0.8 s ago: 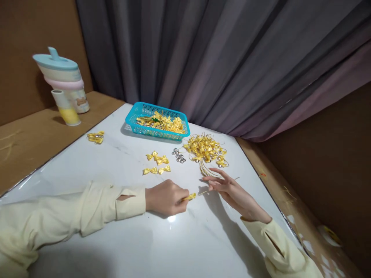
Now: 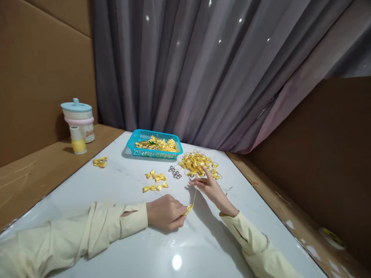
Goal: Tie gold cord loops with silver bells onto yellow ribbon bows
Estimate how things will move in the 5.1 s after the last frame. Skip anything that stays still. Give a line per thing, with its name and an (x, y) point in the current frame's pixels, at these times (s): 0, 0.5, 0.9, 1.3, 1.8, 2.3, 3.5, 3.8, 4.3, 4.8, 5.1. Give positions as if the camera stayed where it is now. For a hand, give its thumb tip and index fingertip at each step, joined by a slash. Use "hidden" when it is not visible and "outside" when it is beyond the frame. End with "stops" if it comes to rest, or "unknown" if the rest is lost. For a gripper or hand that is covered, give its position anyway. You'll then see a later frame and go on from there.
yellow ribbon bow with gold cord loop and silver bell: (189, 209) (190, 210) (189, 209) (190, 203) (187, 201) (186, 201) (185, 202) (186, 200) (189, 198) stops
left hand: (182, 215)/(177, 220) (184, 215)/(179, 219) (184, 212)/(177, 217) (184, 208)/(178, 214) (185, 204)/(178, 208) (188, 201)/(181, 206) (185, 200)/(181, 209) (189, 203)/(182, 209) (189, 199)/(183, 207) (189, 199)/(181, 206) (189, 197)/(181, 204)
right hand: (194, 182)/(197, 166) (202, 181)/(203, 174) (196, 184)/(196, 194) (185, 195)/(182, 208) (194, 181)/(189, 183) (194, 185)/(190, 192) (190, 203)/(186, 203) (190, 203)/(187, 204) (196, 192)/(193, 198) (204, 181)/(199, 189) (209, 177)/(201, 181)

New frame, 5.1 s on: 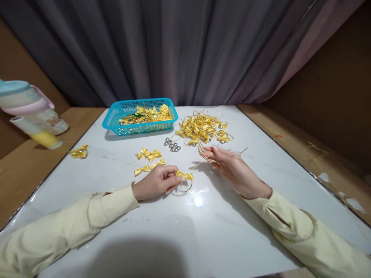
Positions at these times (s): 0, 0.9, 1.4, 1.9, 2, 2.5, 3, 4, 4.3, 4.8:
yellow ribbon bow with gold cord loop and silver bell: (184, 176) (185, 167) (185, 168) (185, 169) (185, 169) (186, 169) (185, 170) (190, 172) stops
left hand: (186, 178)/(177, 186) (185, 171)/(185, 181) (185, 172)/(183, 181) (185, 173)/(183, 182) (185, 172)/(184, 182) (187, 173)/(184, 182) (187, 173)/(184, 183) (189, 175)/(187, 186) (187, 175)/(188, 183) (186, 173)/(188, 179)
right hand: (212, 146)/(202, 153) (208, 176)/(206, 171) (214, 155)/(216, 150) (214, 156)/(217, 151) (211, 159)/(215, 152) (204, 166)/(208, 152) (204, 165)/(212, 160) (190, 176)/(192, 172) (190, 174)/(196, 167) (190, 177)/(192, 187)

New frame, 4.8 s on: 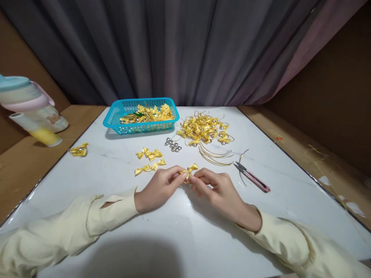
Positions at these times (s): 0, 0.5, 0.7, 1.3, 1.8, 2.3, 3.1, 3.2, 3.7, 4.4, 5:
left hand: (187, 174)/(189, 180) (189, 177)/(188, 181) (190, 175)/(188, 181) (190, 174)/(190, 180) (190, 174)/(189, 182) (190, 175)/(187, 184) (192, 179)/(191, 187) (192, 179)/(192, 187) (191, 174)/(190, 181) (190, 175)/(186, 182) (189, 175)/(187, 183)
right hand: (191, 178)/(193, 187) (191, 179)/(192, 193) (191, 180)/(192, 192) (202, 174)/(203, 172) (196, 178)/(202, 180) (192, 186)/(193, 191) (203, 180)/(193, 172) (203, 181)/(190, 169) (199, 180)/(201, 185) (190, 187)/(190, 188) (191, 188)/(191, 191)

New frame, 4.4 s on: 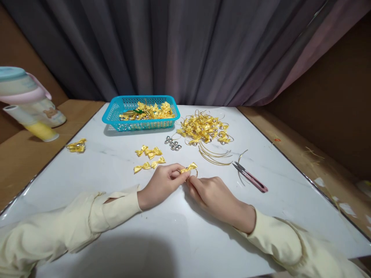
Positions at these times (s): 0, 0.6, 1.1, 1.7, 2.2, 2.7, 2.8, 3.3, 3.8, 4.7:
yellow ribbon bow with gold cord loop and silver bell: (188, 169) (189, 169) (190, 174) (188, 170) (187, 173) (187, 177) (188, 175) (186, 170) (190, 182) (186, 170)
left hand: (190, 173)/(186, 181) (189, 173)/(187, 181) (189, 179)/(189, 181) (186, 174)/(184, 180) (186, 178)/(184, 185) (187, 182)/(185, 190) (186, 179)/(184, 187) (185, 176)/(184, 182) (189, 185)/(185, 193) (187, 173)/(185, 180)
right hand: (190, 186)/(190, 186) (191, 187)/(191, 189) (194, 175)/(193, 181) (197, 173)/(198, 182) (189, 176)/(191, 185) (187, 165)/(192, 172) (188, 166)/(195, 173) (194, 182)/(196, 190) (190, 172)/(196, 177) (191, 184)/(189, 183)

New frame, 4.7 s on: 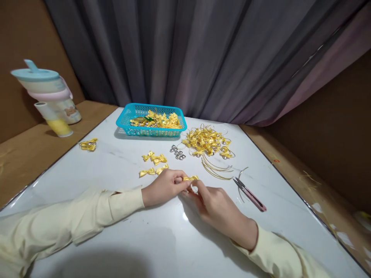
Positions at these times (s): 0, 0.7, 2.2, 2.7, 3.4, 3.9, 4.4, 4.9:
yellow ribbon bow with gold cord loop and silver bell: (190, 179) (192, 179) (198, 174) (195, 173) (195, 173) (195, 174) (195, 176) (197, 178)
left hand: (192, 182)/(189, 189) (193, 181)/(192, 188) (199, 174)/(195, 183) (194, 174)/(191, 182) (195, 172)/(191, 182) (196, 175)/(191, 184) (196, 176)/(191, 185) (197, 179)/(191, 188)
right hand: (194, 193)/(192, 193) (194, 191)/(192, 195) (193, 182)/(201, 196) (193, 184)/(198, 196) (197, 184)/(198, 191) (197, 183)/(199, 192) (196, 184)/(203, 181) (196, 185)/(207, 181)

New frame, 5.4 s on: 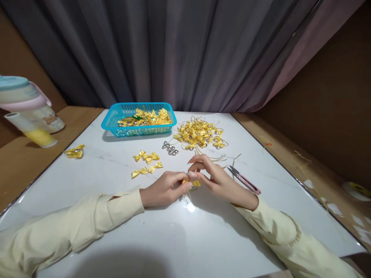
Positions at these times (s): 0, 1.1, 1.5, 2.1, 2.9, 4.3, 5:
yellow ribbon bow with gold cord loop and silver bell: (191, 183) (190, 178) (190, 178) (189, 177) (193, 188) (194, 194) (194, 195)
left hand: (191, 183)/(186, 192) (190, 177)/(184, 188) (190, 177)/(184, 188) (189, 176)/(184, 187) (192, 188)/(187, 195) (197, 191)/(186, 200) (196, 193)/(187, 201)
right hand: (193, 171)/(190, 164) (187, 183)/(189, 173) (188, 182)/(189, 172) (192, 178)/(189, 172) (187, 177)/(188, 165) (197, 174)/(192, 175) (197, 197)/(208, 205)

